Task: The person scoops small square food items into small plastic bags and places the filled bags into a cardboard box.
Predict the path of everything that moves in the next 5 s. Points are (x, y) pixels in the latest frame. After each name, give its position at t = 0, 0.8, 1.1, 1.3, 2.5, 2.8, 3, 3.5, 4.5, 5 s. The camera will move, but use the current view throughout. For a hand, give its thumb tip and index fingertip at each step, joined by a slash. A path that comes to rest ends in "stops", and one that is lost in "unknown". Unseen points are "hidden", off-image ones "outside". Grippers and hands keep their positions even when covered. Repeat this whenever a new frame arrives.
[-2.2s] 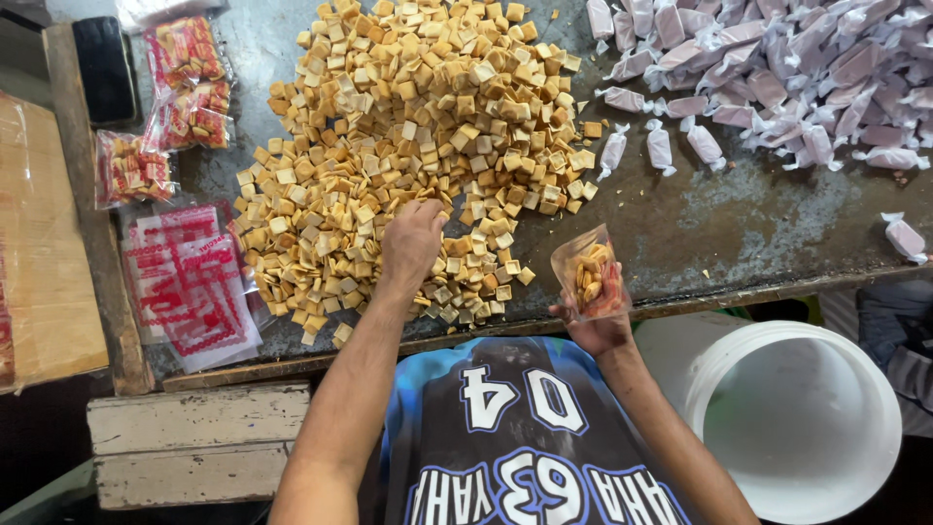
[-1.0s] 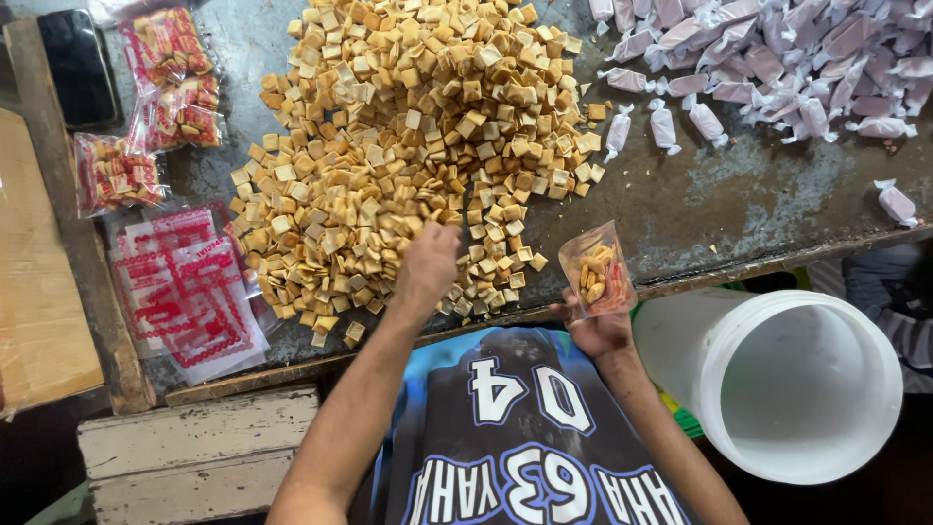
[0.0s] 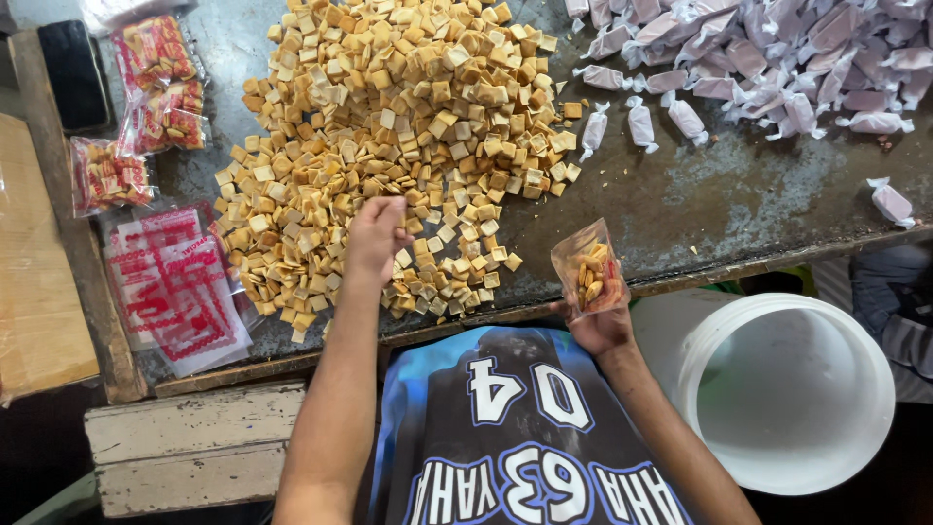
clear plastic bag with red print: (588, 270) (569, 271) (562, 278) (563, 279) (576, 278) (571, 276) (555, 277) (517, 273) (561, 275) (568, 267)
handful of square crackers: hidden hidden (376, 239) (377, 230) (408, 204) (403, 207) (399, 209) (388, 217) hidden hidden
left hand: (400, 203)/(398, 204) (440, 227)/(434, 220) (386, 220)/(383, 214) (382, 211)/(384, 201) (422, 208)/(420, 202) (418, 211)/(412, 206) (420, 212)/(413, 205) (385, 223)/(396, 210) (461, 179)/(466, 168) (401, 206)/(402, 193)
right hand: (619, 269)/(582, 261) (599, 260)/(559, 253) (591, 268)/(554, 263) (590, 273)/(553, 269) (609, 274)/(582, 259) (610, 269)/(580, 257) (595, 273)/(570, 262) (557, 266)/(536, 254) (595, 279)/(561, 258) (606, 266)/(569, 254)

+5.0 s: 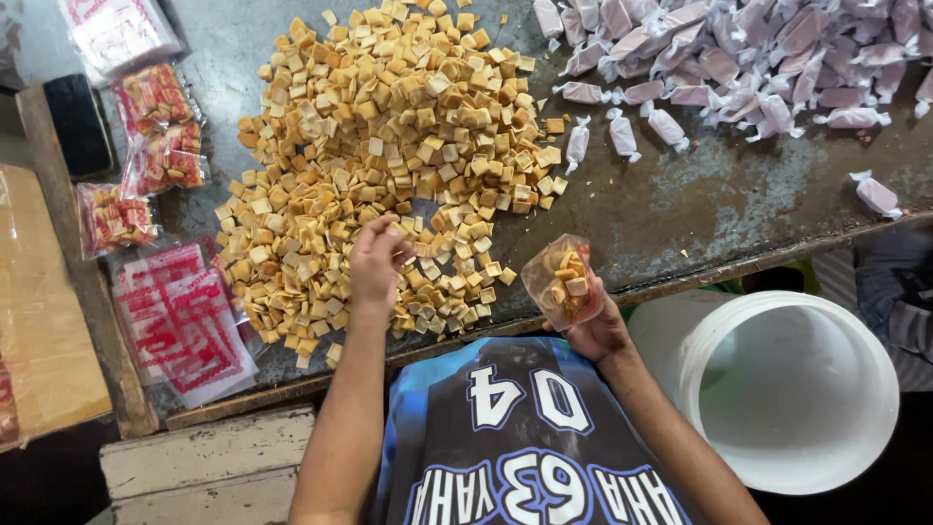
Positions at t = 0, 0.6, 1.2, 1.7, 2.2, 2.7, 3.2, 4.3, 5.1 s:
clear plastic bag with red print: (563, 280) (555, 289) (555, 304) (562, 294) (576, 279) (587, 277) (582, 291) (573, 301) (590, 271)
handful of square crackers: (399, 238) hidden hidden hidden (451, 240) hidden hidden (461, 229) (434, 248)
left hand: (396, 232)/(396, 219) (442, 242)/(436, 230) (489, 243)/(487, 232) (474, 240)/(463, 234) (455, 216)/(457, 219) (483, 226)/(476, 217) (497, 219)/(484, 212) (464, 216)/(464, 209) (502, 236)/(503, 226)
right hand: (600, 277)/(563, 268) (587, 290)/(556, 276) (581, 315)/(555, 291) (592, 306)/(567, 282) (604, 291)/(581, 267) (620, 280)/(587, 269) (616, 292)/(598, 270) (597, 323)/(574, 300) (621, 302)/(623, 266)

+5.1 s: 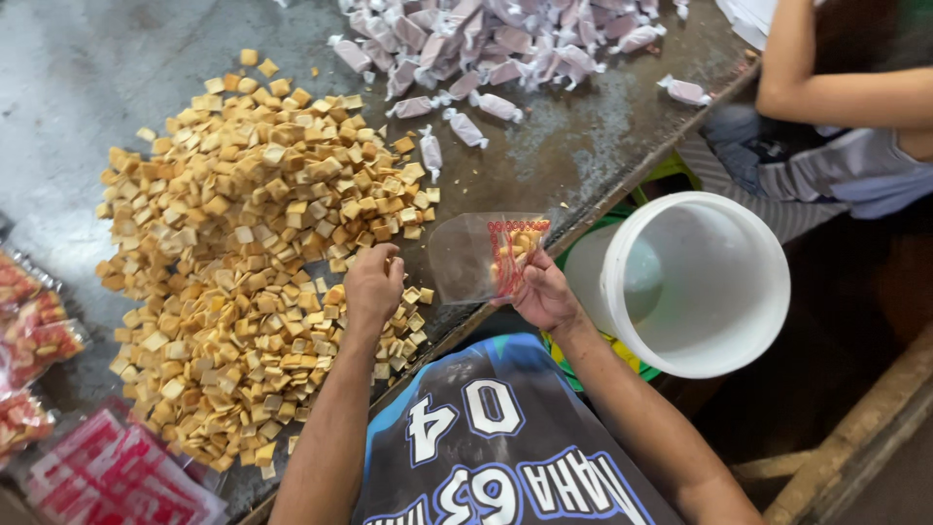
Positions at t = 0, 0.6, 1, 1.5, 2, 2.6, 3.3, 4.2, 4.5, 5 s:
clear plastic bag with red print: (488, 257) (408, 267) (366, 269) (356, 277) (363, 268) (381, 285) (419, 305) (487, 272) (487, 272) (503, 291)
handful of square crackers: (345, 301) (333, 320) (306, 347) (306, 353) (312, 350) (303, 341) hidden hidden hidden hidden
left hand: (400, 261)/(398, 251) (340, 312)/(336, 300) (309, 334)/(307, 321) (310, 345)/(310, 331) (318, 343)/(317, 331) (279, 327)/(299, 312) (384, 351)/(386, 327) (356, 285)/(349, 268) (343, 243)/(342, 239) (362, 213)/(353, 207)
right hand: (526, 271)/(514, 240) (445, 282)/(435, 265) (412, 282)/(395, 261) (397, 287)/(378, 266) (415, 260)/(380, 259) (416, 234)/(366, 270) (442, 277)/(396, 294) (525, 256)/(483, 261) (523, 257)/(481, 261) (541, 284)/(500, 281)

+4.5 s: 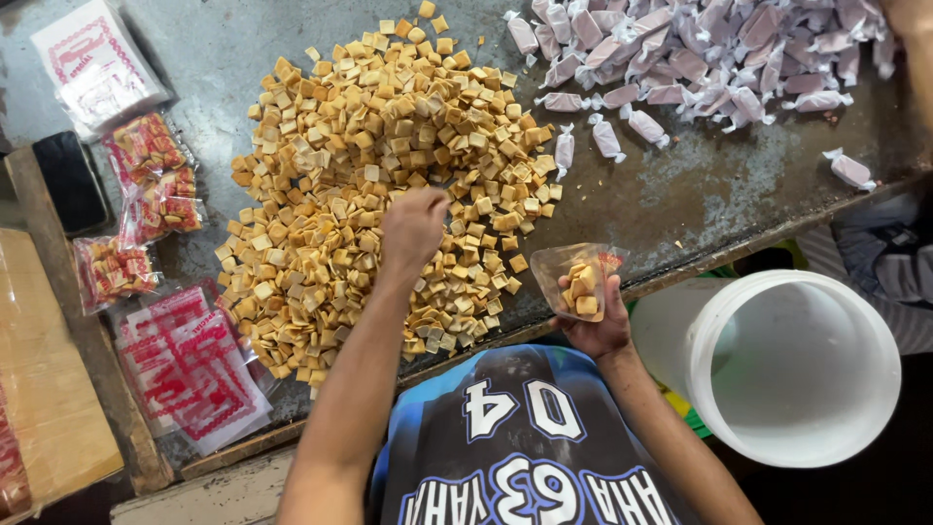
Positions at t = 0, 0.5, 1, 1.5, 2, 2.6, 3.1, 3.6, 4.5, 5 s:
clear plastic bag with red print: (576, 281) (585, 305) (571, 296) (579, 289) (575, 294) (578, 311) (580, 304) (586, 297) (585, 308) (551, 298)
handful of square crackers: hidden hidden hidden (451, 231) (464, 221) (446, 239) (454, 225) hidden hidden (436, 258)
left hand: (449, 208)/(448, 204) (476, 186)/(468, 177) (492, 227)/(488, 219) (462, 228)/(461, 217) (467, 222)/(470, 217) (443, 230)/(447, 223) (468, 222)/(462, 217) (460, 197)/(452, 189) (522, 235)/(519, 227) (432, 246)/(434, 248)
right hand: (617, 279)/(576, 268) (626, 311)/(586, 294) (613, 296)/(571, 284) (618, 286)/(578, 278) (619, 292)/(578, 284) (619, 311)/(579, 297) (622, 303)/(583, 290) (627, 296)/(587, 284) (624, 309)/(580, 300) (592, 295)/(549, 291)

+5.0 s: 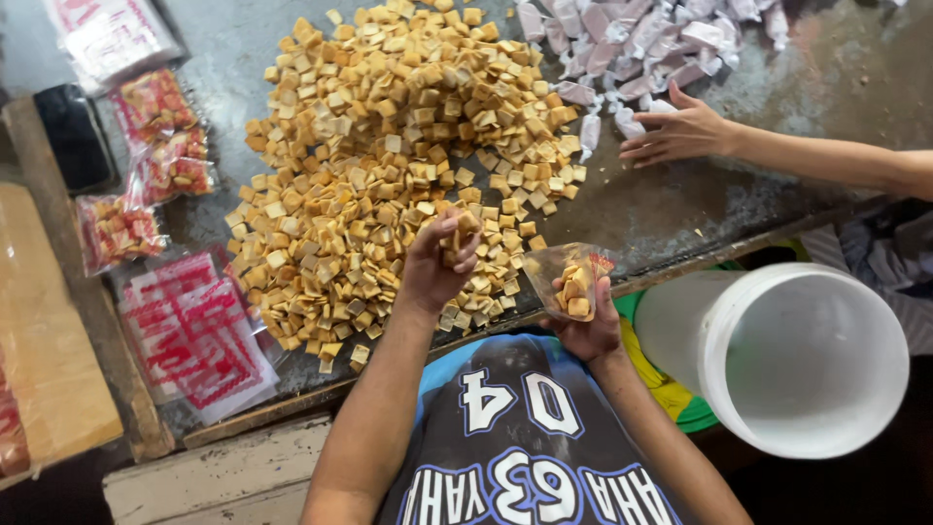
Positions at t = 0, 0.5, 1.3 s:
clear plastic bag with red print: (567, 281) (527, 267) (571, 268)
handful of square crackers: (459, 233) (438, 244) hidden
left hand: (456, 221)/(458, 224) (439, 231)/(448, 222) (581, 234)/(574, 232)
right hand: (609, 281)/(566, 274) (569, 265)/(530, 264) (589, 272)/(556, 269)

